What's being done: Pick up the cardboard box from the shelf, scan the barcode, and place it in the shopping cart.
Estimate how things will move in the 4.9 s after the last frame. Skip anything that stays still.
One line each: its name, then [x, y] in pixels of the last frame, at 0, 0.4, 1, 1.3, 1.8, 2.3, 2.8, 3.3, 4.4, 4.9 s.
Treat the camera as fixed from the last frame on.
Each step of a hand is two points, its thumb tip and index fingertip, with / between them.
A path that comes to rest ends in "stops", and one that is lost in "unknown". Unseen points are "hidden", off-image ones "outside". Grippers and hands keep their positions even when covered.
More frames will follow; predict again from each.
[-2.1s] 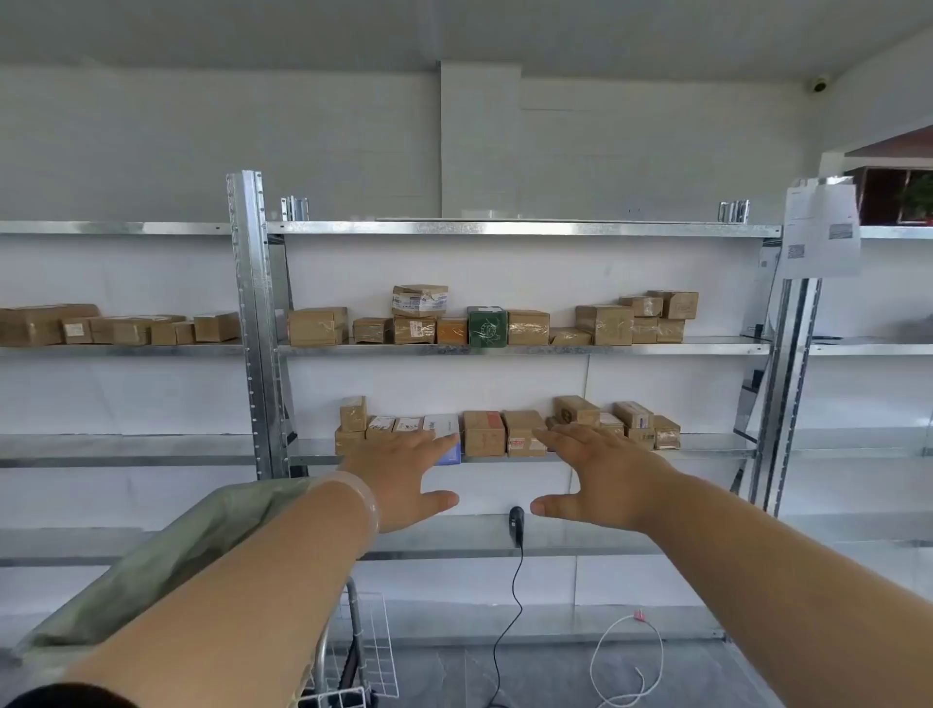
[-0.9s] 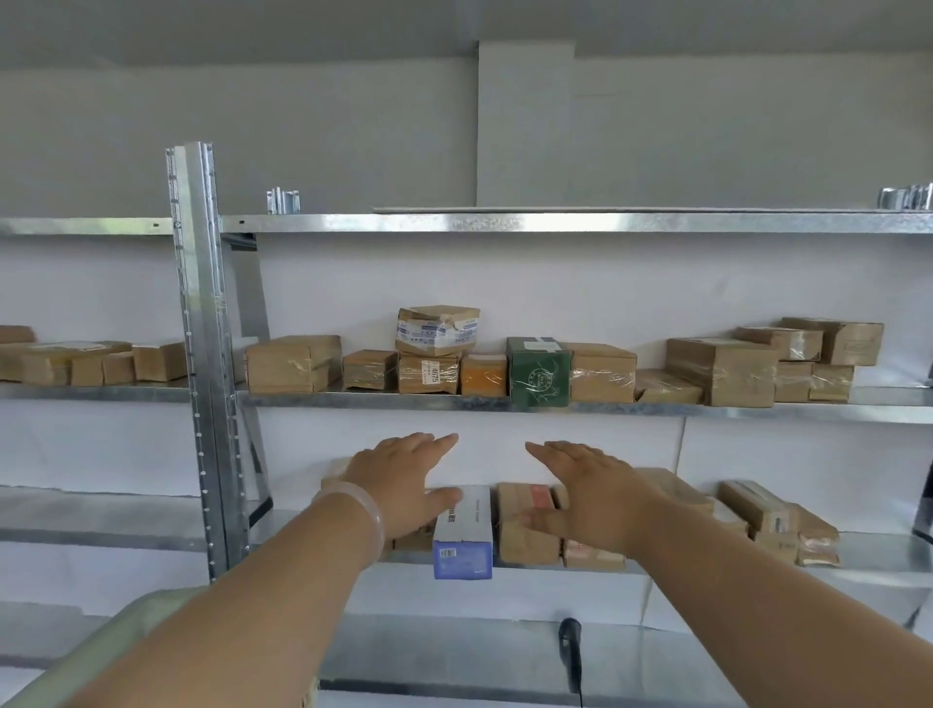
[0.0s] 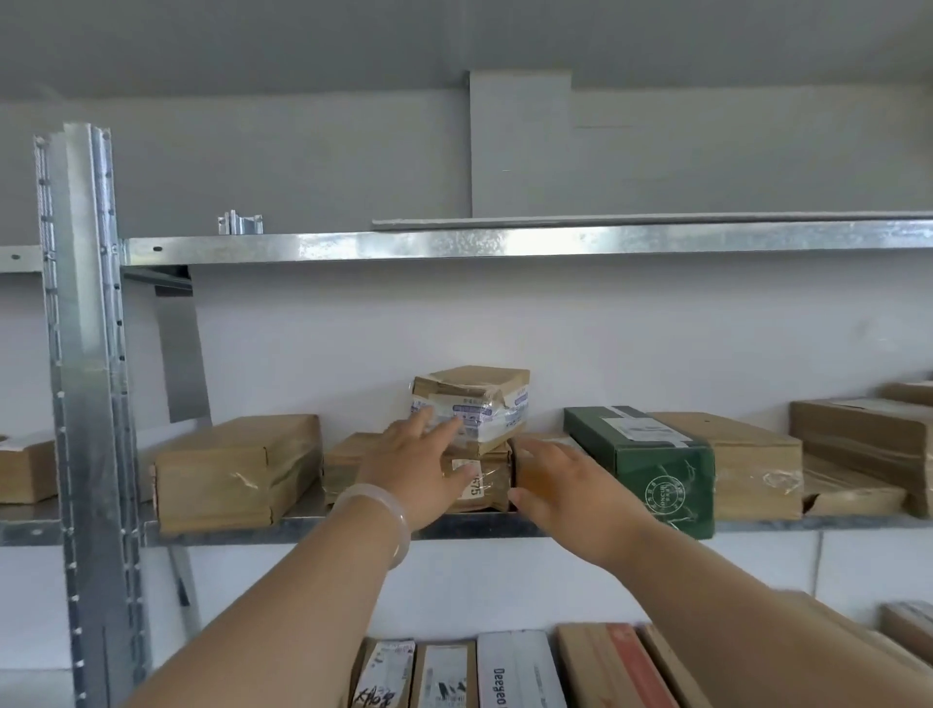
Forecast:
cardboard box with blue-and-white printed tape: [471, 406] [480, 402] [494, 370] [511, 452] [543, 610] outside outside outside outside outside
left hand: [476, 459]/[461, 409] [463, 388]/[434, 352] [493, 400]/[458, 376] [534, 506]/[483, 482] [566, 667]/[532, 645] outside/[526, 706] outside outside outside outside
right hand: [508, 486]/[515, 436] [496, 400]/[515, 382] [520, 399]/[525, 361] [541, 519]/[547, 467] [584, 661]/[586, 596] outside outside outside outside outside

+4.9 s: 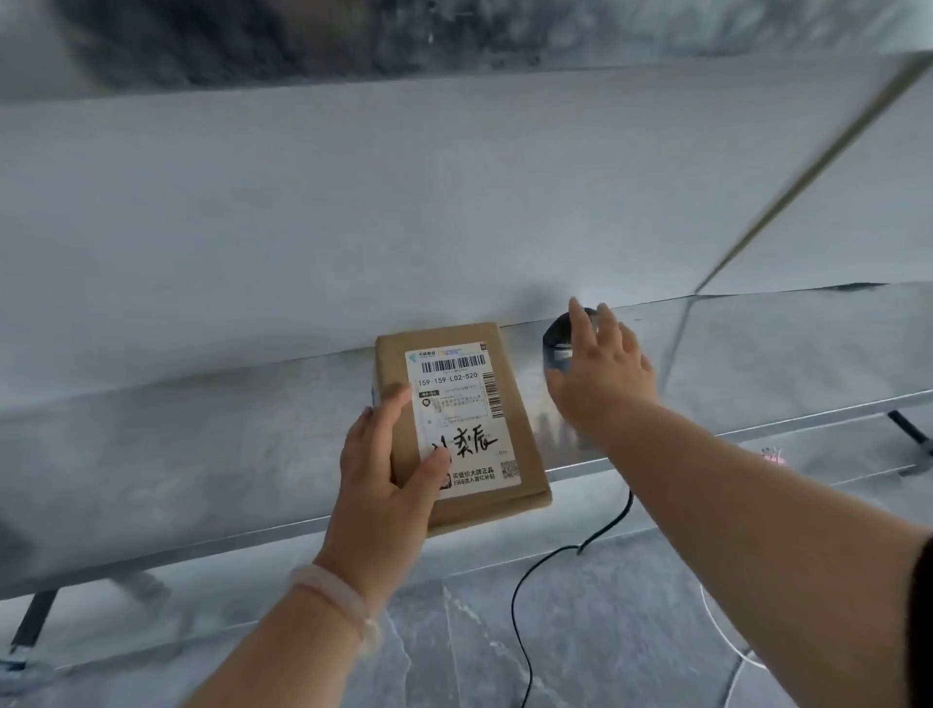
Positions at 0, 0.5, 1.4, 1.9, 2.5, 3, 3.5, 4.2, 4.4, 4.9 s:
cardboard box with blue-and-white printed tape: [461, 425] [433, 452] hidden hidden hidden hidden hidden hidden hidden hidden
black corded barcode scanner: [569, 343] [567, 399] hidden hidden hidden hidden hidden hidden hidden hidden
left hand: [440, 444]/[413, 387] [401, 470]/[384, 410] unknown
right hand: [551, 366]/[579, 301] [565, 406]/[579, 330] unknown

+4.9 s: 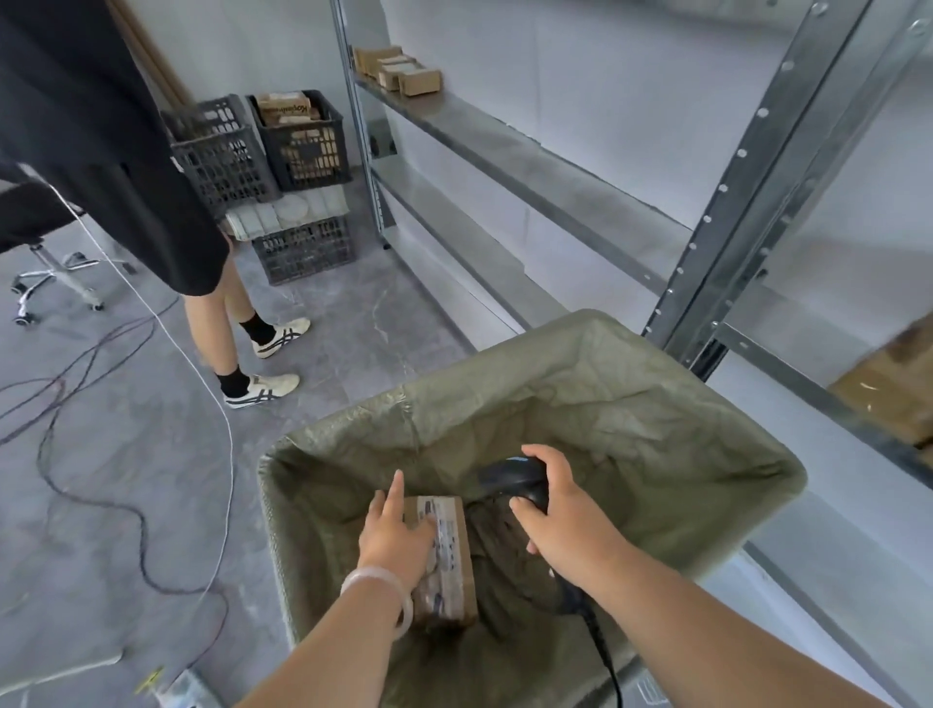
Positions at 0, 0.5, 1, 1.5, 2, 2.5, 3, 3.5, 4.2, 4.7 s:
cardboard box with blue-and-white printed tape: [440, 562] [481, 539] stops
black corded barcode scanner: [523, 486] [825, 463] outside outside outside outside outside outside outside outside
left hand: [427, 511]/[396, 465] [714, 455]/[681, 389] outside outside outside outside outside outside outside outside
right hand: [512, 498]/[522, 446] [799, 478]/[835, 422] outside outside outside outside outside outside outside outside

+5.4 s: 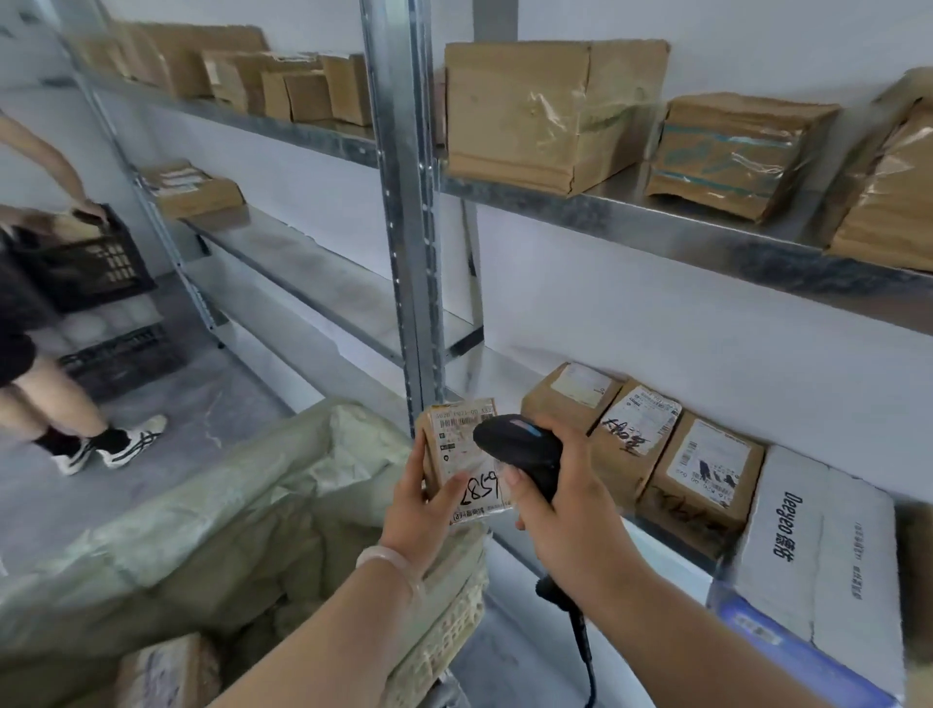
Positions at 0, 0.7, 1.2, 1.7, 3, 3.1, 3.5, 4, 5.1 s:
small cardboard box with handwritten number: [464, 460] [133, 646] outside outside stops
small cardboard box with pale yellow label: [569, 400] [569, 400] [569, 400] [569, 400] [569, 400] [569, 400] [574, 396] [553, 380] [439, 512]
black corded barcode scanner: [525, 454] [212, 560] [155, 600] [221, 529] [632, 418] [620, 412] [616, 414] [613, 385] [486, 501]
left hand: [464, 471]/[426, 424] [153, 649]/[98, 675] outside [174, 564]/[135, 543] [572, 414]/[572, 390] [558, 401]/[563, 373] [575, 403]/[553, 371] [540, 396]/[512, 363] [428, 515]/[417, 464]
right hand: [507, 472]/[526, 424] [203, 579]/[207, 528] [148, 617]/[152, 570] [214, 549]/[219, 498] [617, 432]/[648, 392] [608, 425]/[636, 388] [603, 425]/[628, 393] [598, 396]/[625, 364] [482, 530]/[481, 464]

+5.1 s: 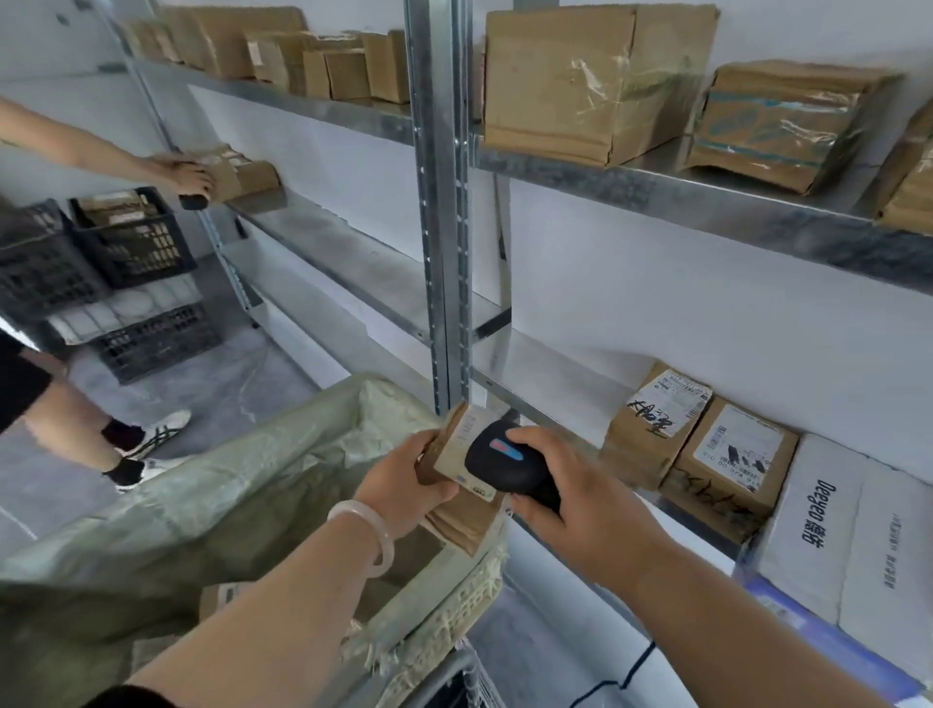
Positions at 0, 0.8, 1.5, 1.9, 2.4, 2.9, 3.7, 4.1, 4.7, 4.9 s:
small cardboard box with pale yellow label: [466, 476] [210, 590] outside outside stops
narrow cardboard box with scribbled white label: [656, 420] [656, 420] [656, 420] [656, 420] [656, 420] [656, 420] [626, 416] [564, 428] [400, 461] [363, 478]
black corded barcode scanner: [513, 466] [276, 538] [181, 601] [252, 523] [566, 422] [721, 428] [706, 415] [616, 437] [442, 458] [395, 476]
left hand: [454, 481]/[445, 434] [218, 602]/[198, 572] [123, 697]/[85, 665] [234, 558]/[203, 509] [530, 434]/[514, 384] [667, 424]/[657, 384] [621, 454]/[618, 403] [573, 455]/[557, 414] [407, 486]/[369, 445] [377, 504]/[333, 467]
right hand: [508, 493]/[509, 431] [277, 568]/[266, 504] [179, 626]/[168, 569] [254, 551]/[249, 493] [551, 445]/[574, 395] [703, 445]/[743, 408] [688, 438]/[725, 398] [603, 466]/[626, 415] [433, 487]/[444, 429] [383, 506]/[394, 446]

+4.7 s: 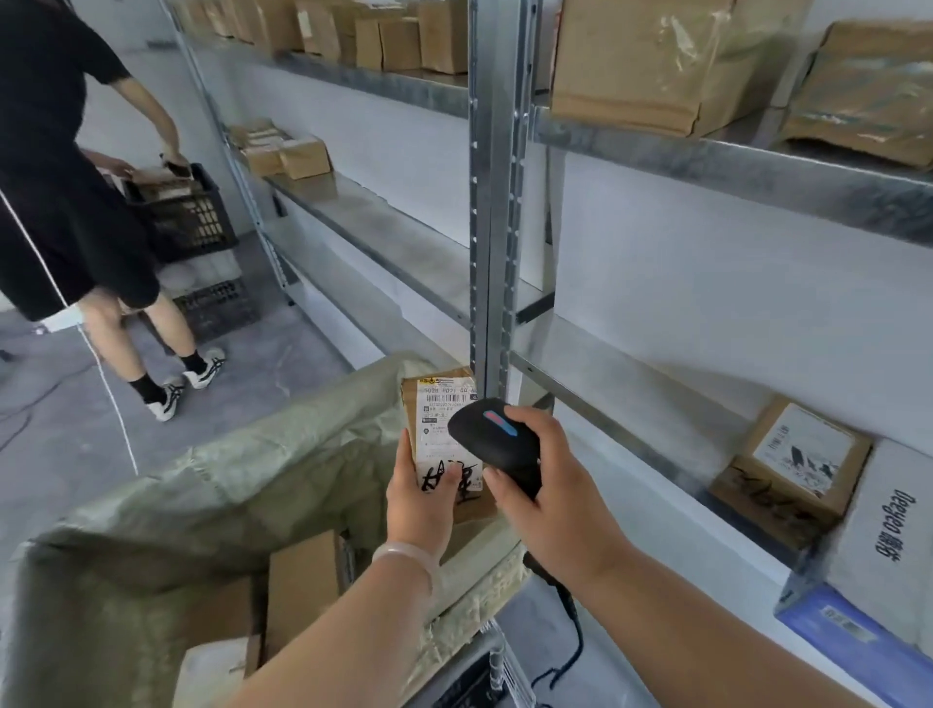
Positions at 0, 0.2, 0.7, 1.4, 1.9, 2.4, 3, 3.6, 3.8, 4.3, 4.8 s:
narrow cardboard box with scribbled white label: [445, 442] [406, 457] [357, 479] [167, 577] [126, 604] [121, 624] hidden hidden hidden hidden hidden
large plain cardboard box: [671, 61] [671, 61] [671, 61] [671, 61] [671, 61] [671, 61] [671, 61] [671, 61] [675, 46] [672, 32] outside
black corded barcode scanner: [499, 441] [451, 457] [397, 479] [297, 521] [266, 510] [482, 408] outside outside outside outside outside
left hand: [452, 467]/[414, 425] [421, 483]/[379, 444] [383, 495]/[333, 462] [194, 595]/[131, 587] [141, 564]/[65, 560] [445, 406]/[424, 353] [803, 282]/[785, 188] [682, 7]/outside outside outside [681, 5]/outside
right hand: [488, 470]/[502, 412] [438, 486]/[451, 426] [385, 508]/[395, 450] [289, 551]/[292, 492] [264, 541]/[259, 487] [467, 440]/[486, 381] [872, 338]/outside [826, 10]/outside outside outside [906, 5]/outside

